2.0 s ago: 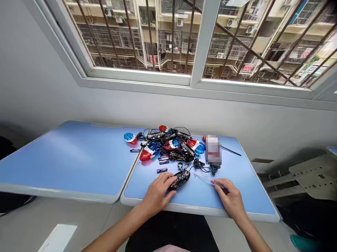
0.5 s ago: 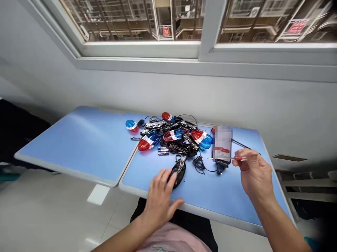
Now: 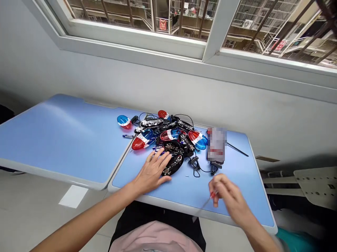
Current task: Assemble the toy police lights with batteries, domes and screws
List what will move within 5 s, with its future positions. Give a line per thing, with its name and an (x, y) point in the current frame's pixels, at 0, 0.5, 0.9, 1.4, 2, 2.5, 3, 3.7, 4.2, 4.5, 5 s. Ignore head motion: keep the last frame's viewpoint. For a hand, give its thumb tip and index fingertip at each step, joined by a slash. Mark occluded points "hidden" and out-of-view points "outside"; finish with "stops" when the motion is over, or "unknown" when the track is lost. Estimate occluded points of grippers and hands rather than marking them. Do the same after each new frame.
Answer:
black oval toy light base: (173, 165) (176, 170) (170, 175) (180, 179) (178, 176) (178, 176) (178, 176) (176, 177) (178, 174) stops
red-handled screwdriver: (209, 199) (199, 204) (199, 207) (225, 205) (215, 173) (204, 195) (186, 232) (223, 200) (217, 190) (214, 185) (211, 187)
blue and silver battery: (149, 171) (149, 171) (149, 171) (149, 171) (148, 174) (147, 176) (171, 204) (173, 188) (173, 178) (172, 175) (171, 175)
left hand: (171, 177)/(173, 156) (172, 178)/(176, 160) (165, 184)/(170, 165) (173, 186)/(183, 172) (166, 184)/(175, 167) (150, 174)/(154, 170) (176, 197)/(181, 196) (170, 185)/(173, 174) (173, 182)/(175, 170) (171, 178)/(175, 167) (171, 178)/(176, 168)
right hand: (216, 180)/(213, 191) (191, 174)/(191, 175) (189, 174)/(188, 175) (218, 173)/(216, 175) (211, 148)/(208, 147) (197, 195)/(190, 189) (180, 196)/(182, 190) (186, 183)/(184, 185) (187, 181)/(181, 181) (186, 179)/(180, 181) (186, 179)/(177, 180)

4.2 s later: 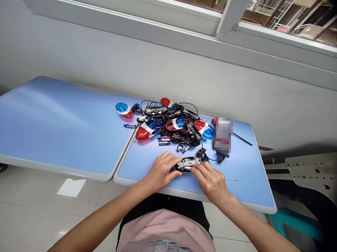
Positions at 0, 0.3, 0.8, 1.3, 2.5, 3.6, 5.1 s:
red-handled screwdriver: (229, 178) (227, 174) (223, 176) (219, 170) (227, 175) (229, 176) hidden
blue and silver battery: (186, 148) (186, 148) (186, 148) (186, 148) (186, 148) (186, 148) (194, 156)
left hand: (182, 172)/(184, 160) (180, 168)/(184, 158) (180, 168)/(185, 158) (180, 169)/(183, 158) (191, 163)/(187, 155) (190, 169)/(190, 156) (176, 173)/(181, 156)
right hand: (198, 170)/(191, 171) (197, 169)/(190, 171) (196, 169)/(187, 169) (192, 167)/(185, 168) (195, 164)/(195, 161) (196, 168)/(195, 163) (194, 156)/(192, 156)

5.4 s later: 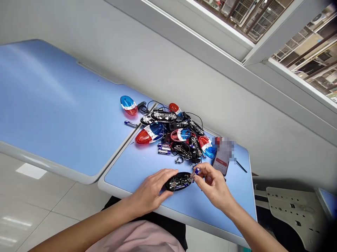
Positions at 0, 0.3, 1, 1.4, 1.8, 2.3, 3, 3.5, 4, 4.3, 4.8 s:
black oval toy light base: (178, 182) (176, 180) (176, 178) (177, 179) (178, 179) (177, 181) (178, 179) (176, 180) (172, 181) (172, 181) (170, 183)
red-handled screwdriver: hidden hidden hidden hidden (227, 182) (223, 181) (217, 180) (216, 180) (215, 181) (215, 180) hidden
blue and silver battery: (180, 187) (178, 185) (176, 183) (176, 184) (179, 183) (176, 185) (176, 184) (173, 184) (172, 186) stops
blue and silver battery: (195, 172) (185, 173) (178, 172) (177, 173) (180, 173) (181, 172) (182, 171) (179, 174) (176, 175) stops
left hand: (170, 189)/(180, 173) (169, 188)/(178, 172) (167, 183)/(178, 167) (168, 183)/(178, 168) (171, 189)/(181, 171) (175, 192)/(187, 175) (180, 171)/(181, 171) (179, 171)/(176, 175) (172, 172)/(176, 175) (171, 173)/(174, 175) (169, 179)/(173, 179)
right hand: (195, 174)/(194, 174) (189, 176)/(190, 175) (182, 173)/(181, 174) (187, 173)/(178, 175) (190, 189)/(191, 171) (187, 183)/(186, 174) (185, 181)/(185, 174) (184, 181)/(183, 174) stops

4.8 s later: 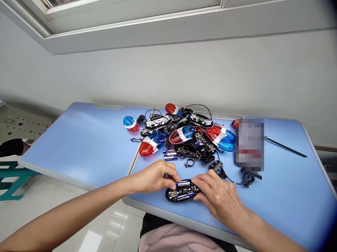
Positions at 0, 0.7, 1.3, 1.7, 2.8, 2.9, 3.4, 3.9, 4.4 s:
black oval toy light base: (182, 192) (182, 192) (182, 192) (180, 192) (183, 185) (184, 185) (187, 190) (186, 182) (186, 182)
red-handled screwdriver: hidden hidden hidden hidden hidden outside (323, 192) (281, 165) (292, 176)
blue and silver battery: (184, 197) (185, 197) (185, 197) (181, 198) (182, 189) (183, 189) (187, 196) (184, 187) (184, 187)
left hand: (177, 188)/(182, 187) (178, 189)/(181, 189) (180, 188)/(178, 184) (182, 185)/(182, 183) (178, 193)/(183, 175) (178, 193)/(184, 176) (188, 189)/(192, 175) (191, 170)/(192, 166) (166, 164)/(168, 160)
right hand: (194, 191)/(193, 182) (195, 190)/(194, 182) (196, 188)/(194, 182) (193, 192)/(192, 184) (232, 200)/(230, 183) outside outside (303, 168)/(291, 158) (297, 181)/(284, 170)

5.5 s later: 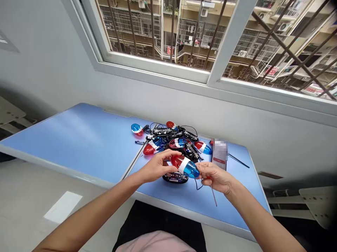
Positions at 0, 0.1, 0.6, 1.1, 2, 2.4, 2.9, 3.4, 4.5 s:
black oval toy light base: (175, 177) (175, 177) (176, 183) hidden hidden hidden (166, 181) (168, 176) hidden
red-handled screwdriver: (213, 194) (214, 190) hidden hidden hidden hidden hidden (247, 199) (220, 175)
red and blue dome with white band: (185, 166) (179, 165) (176, 176) (178, 175) (172, 178) (169, 178) (170, 176) (173, 170) (177, 178)
left hand: (178, 168)/(183, 155) (174, 169)/(176, 156) (173, 180)/(173, 167) (169, 179)/(168, 165) (167, 181)/(168, 171) (162, 181)/(167, 165) (173, 182)/(176, 169) (178, 173)/(176, 170) (179, 185)/(183, 167)
right hand: (195, 165)/(197, 172) (192, 163)/(189, 165) (184, 183)/(182, 169) (183, 178)/(181, 169) (180, 182)/(178, 170) (180, 183)/(179, 173) (206, 170)/(203, 163) (232, 185)/(228, 181) (210, 169)/(208, 169)

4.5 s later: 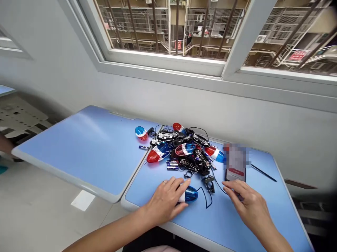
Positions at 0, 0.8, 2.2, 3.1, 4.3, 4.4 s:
red-handled screwdriver: (240, 197) (254, 200) hidden (234, 186) (243, 220) (242, 220)
left hand: (186, 203)/(191, 181) (194, 170)/(202, 173) (180, 194)/(184, 187) (182, 198)/(185, 179) (180, 205)/(190, 200) (181, 204)/(190, 202)
right hand: (227, 188)/(223, 185) (217, 185)/(212, 185) (204, 178)/(204, 181) (205, 180)/(202, 181) (208, 201)/(204, 203) (209, 201)/(204, 203)

